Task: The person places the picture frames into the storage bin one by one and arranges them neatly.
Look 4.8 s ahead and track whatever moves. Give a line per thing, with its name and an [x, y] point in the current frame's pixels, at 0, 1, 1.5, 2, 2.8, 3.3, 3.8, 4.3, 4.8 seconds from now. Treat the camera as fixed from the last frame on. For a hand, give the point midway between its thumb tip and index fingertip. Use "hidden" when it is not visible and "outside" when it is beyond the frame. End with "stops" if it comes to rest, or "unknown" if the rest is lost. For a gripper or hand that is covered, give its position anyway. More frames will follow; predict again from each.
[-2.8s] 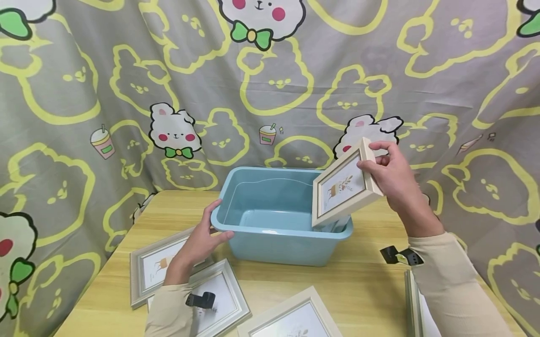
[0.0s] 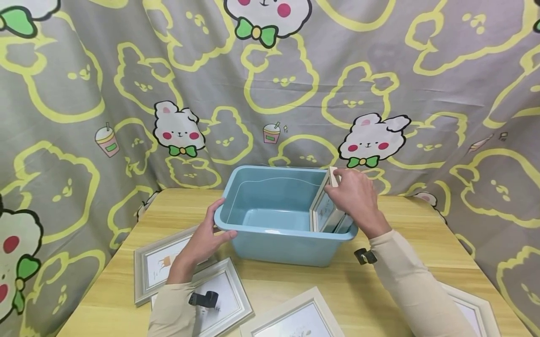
champagne picture frame with blue-gray sides: [462, 316] [462, 316] [462, 316] [462, 316] [462, 316] [462, 316] [462, 316] [462, 316] [451, 317]
right hand: [333, 179] [330, 185] [323, 190] [333, 206] [376, 235] [409, 266] [427, 292] [438, 295] [440, 294]

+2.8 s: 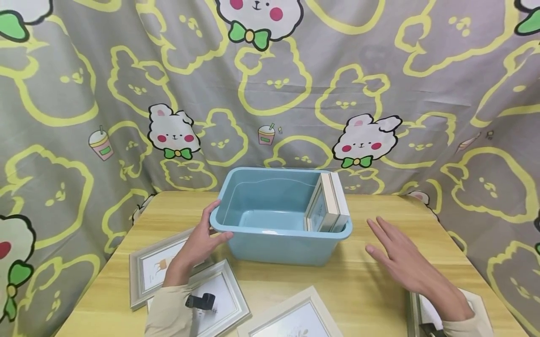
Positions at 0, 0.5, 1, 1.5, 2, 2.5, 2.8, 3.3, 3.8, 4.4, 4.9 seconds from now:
champagne picture frame with blue-gray sides: [440, 315] [440, 315] [440, 315] [440, 315] [437, 309] [435, 306] [432, 301] [431, 298] [426, 294] [414, 281] [411, 273]
right hand: [370, 234] [402, 263] [421, 288] [431, 291] [433, 290] [431, 281] [434, 274] [434, 262] [433, 250] [432, 241] [427, 232]

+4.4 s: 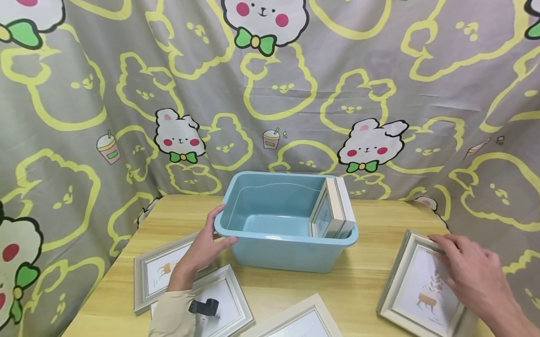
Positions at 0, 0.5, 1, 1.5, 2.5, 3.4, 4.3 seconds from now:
champagne picture frame with blue-gray sides: [429, 289] [425, 282] [427, 279] [428, 278] [425, 277] [425, 240] [424, 205]
right hand: [441, 247] [436, 238] [440, 243] [441, 243] [426, 242] [452, 207] [472, 177]

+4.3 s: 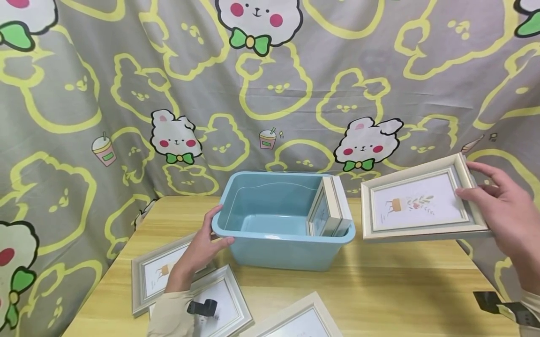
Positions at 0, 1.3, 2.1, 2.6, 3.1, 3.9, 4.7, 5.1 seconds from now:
champagne picture frame with blue-gray sides: [418, 202] [397, 183] [357, 184] [352, 185] [344, 187] [329, 192] [321, 199] [318, 202]
right hand: [465, 174] [449, 159] [394, 157] [385, 155] [372, 152] [351, 157] [337, 172] [332, 180]

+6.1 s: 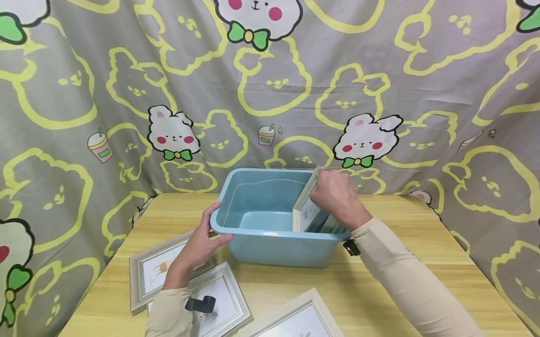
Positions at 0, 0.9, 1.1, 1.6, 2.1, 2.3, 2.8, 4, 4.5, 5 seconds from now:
right hand: [323, 188] [320, 187] [319, 190] [306, 198] [297, 228] [295, 246] [301, 278] [313, 313] [315, 305] [319, 297]

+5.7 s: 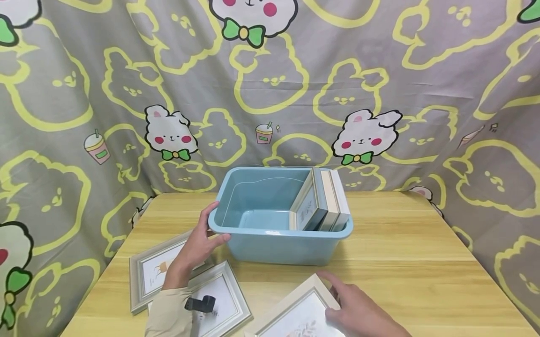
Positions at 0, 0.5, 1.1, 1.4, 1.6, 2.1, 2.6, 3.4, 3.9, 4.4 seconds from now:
cream picture frame with wide border: [300, 324] [300, 324] [298, 325] [300, 325] [304, 324] [314, 315] [320, 299] [325, 277] [330, 243] [326, 211]
right hand: [322, 294] [320, 293] [313, 292] [310, 286] [313, 284] [317, 277] [332, 252] [352, 224] [364, 194] [369, 171]

